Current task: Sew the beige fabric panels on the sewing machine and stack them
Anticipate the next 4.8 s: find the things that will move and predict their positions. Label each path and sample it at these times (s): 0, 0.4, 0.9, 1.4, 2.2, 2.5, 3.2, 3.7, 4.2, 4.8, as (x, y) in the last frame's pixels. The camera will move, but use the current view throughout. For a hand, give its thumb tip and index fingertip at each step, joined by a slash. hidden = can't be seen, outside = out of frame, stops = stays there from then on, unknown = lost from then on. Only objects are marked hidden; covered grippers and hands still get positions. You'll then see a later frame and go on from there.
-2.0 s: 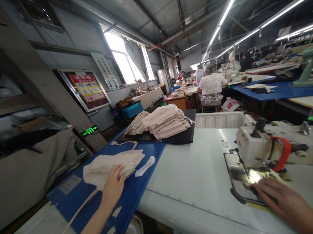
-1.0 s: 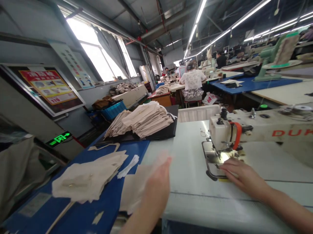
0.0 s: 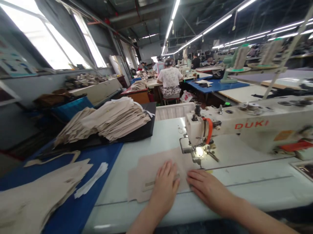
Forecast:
white label strip: hidden hidden hidden (91, 181) (178, 162) (185, 162) (183, 160) (184, 160) (185, 161) (183, 159)
left hand: (175, 179)/(176, 166) (102, 177)/(103, 173) (93, 183)/(95, 186) (88, 182)/(90, 185) (178, 165)/(180, 165) (182, 164)/(186, 166) (185, 165)/(190, 166) (186, 164)/(190, 166) (188, 164)/(192, 166) (190, 165)/(193, 161)
right hand: (192, 188)/(184, 182) (197, 182)/(190, 178) (196, 183)/(190, 177) (196, 183)/(190, 179) (197, 190)/(189, 183) (198, 187)/(192, 180) (196, 184)/(192, 182) (196, 184)/(192, 181) (197, 175)/(194, 173) (195, 163)/(195, 163)

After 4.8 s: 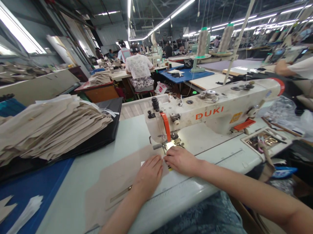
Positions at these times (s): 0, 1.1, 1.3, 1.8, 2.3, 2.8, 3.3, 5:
beige fabric panel with zipper: (124, 183) (128, 171) (129, 168) (128, 178) (128, 174) (128, 173) (128, 170) (40, 114)
white label strip: (153, 161) (154, 150) (154, 147) (155, 155) (154, 152) (155, 152) (154, 149) hidden
left hand: (161, 166)/(164, 160) (161, 152)/(164, 149) (161, 149)/(163, 151) (164, 160)/(167, 154) (164, 157)/(166, 151) (164, 157)/(167, 151) (164, 152)/(166, 148) (50, 111)/(41, 98)
right hand: (166, 163)/(167, 163) (167, 154)/(168, 155) (167, 153)/(168, 155) (168, 154)/(169, 155) stops

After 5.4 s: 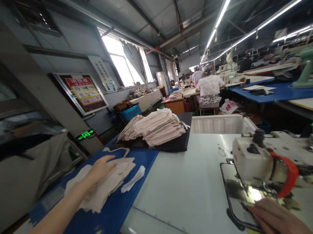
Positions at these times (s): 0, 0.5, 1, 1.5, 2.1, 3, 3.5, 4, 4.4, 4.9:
beige fabric panel with zipper: (100, 180) (98, 181) (94, 184) (93, 185) (66, 161) (195, 219) (193, 206) stops

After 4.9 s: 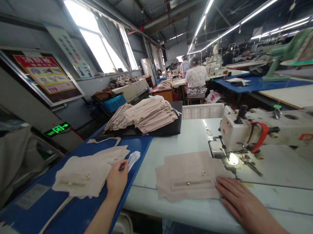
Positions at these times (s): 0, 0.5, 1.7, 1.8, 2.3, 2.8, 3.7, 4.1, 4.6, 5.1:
white label strip: (125, 165) (211, 165) stops
white label strip: hidden hidden (219, 163) (212, 160) (137, 158) (136, 161) hidden hidden hidden hidden
left hand: (126, 163)/(127, 163) (203, 165)/(206, 166) (210, 164)/(210, 168) (205, 160)/(205, 164) (131, 162)/(132, 163) (163, 166)/(164, 158) (217, 167)/(219, 169) (217, 167)/(223, 170) stops
right hand: (221, 201)/(213, 185) (219, 213)/(215, 179) (227, 207)/(219, 180) (226, 208)/(219, 181) (228, 211)/(221, 186) (228, 209)/(219, 184) (229, 199)/(221, 180) stops

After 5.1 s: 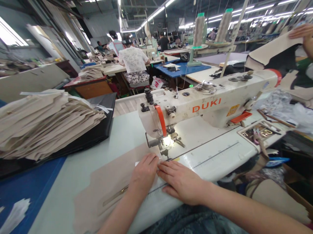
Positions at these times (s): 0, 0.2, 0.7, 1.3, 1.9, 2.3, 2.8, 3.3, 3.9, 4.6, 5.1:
beige fabric panel with zipper: (116, 186) (116, 185) (120, 182) (124, 174) (125, 170) (124, 168) (124, 166) (113, 200) (109, 206) (122, 176) (123, 172)
white label strip: (148, 162) (148, 163) (149, 159) (151, 153) (151, 149) (151, 148) (151, 145) (144, 166) (145, 171) (152, 152) (151, 148)
left hand: (153, 163)/(159, 160) (154, 164)/(161, 160) (156, 162)/(160, 155) (160, 156)/(163, 149) (160, 153)/(164, 146) (160, 153)/(164, 147) (160, 148)/(162, 143) (153, 173)/(158, 162) (144, 212)/(141, 187) (159, 159)/(163, 150) (160, 154)/(163, 146)
right hand: (162, 191)/(156, 174) (164, 183)/(158, 174) (163, 160)/(163, 157) (165, 152)/(165, 153) (165, 149)/(165, 150) (165, 150)/(166, 151) (165, 150)/(166, 152) (163, 157)/(163, 159) (163, 168)/(161, 168) (166, 156)/(165, 154) (164, 151)/(167, 152)

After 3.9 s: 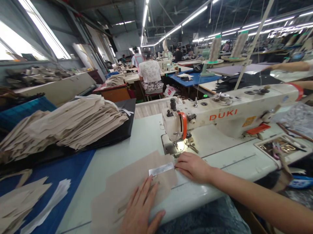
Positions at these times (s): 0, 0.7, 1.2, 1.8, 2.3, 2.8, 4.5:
beige fabric panel with zipper: (132, 194) (141, 171) (142, 167) (142, 166) (142, 164) (134, 193) (71, 115)
white label strip: (161, 169) (167, 153) (167, 150) (167, 149) (166, 146) (159, 167) hidden
left hand: (159, 208)/(159, 183) (174, 160)/(177, 152) (174, 156)/(177, 149) (174, 156)/(177, 149) (173, 150)/(174, 147) (160, 177)/(158, 158) outside
right hand: (178, 168)/(176, 169) (180, 158)/(179, 156) (179, 153)/(180, 155) (179, 153)/(181, 155) (180, 152)/(182, 155) (183, 154)/(182, 158) (183, 162)/(180, 160)

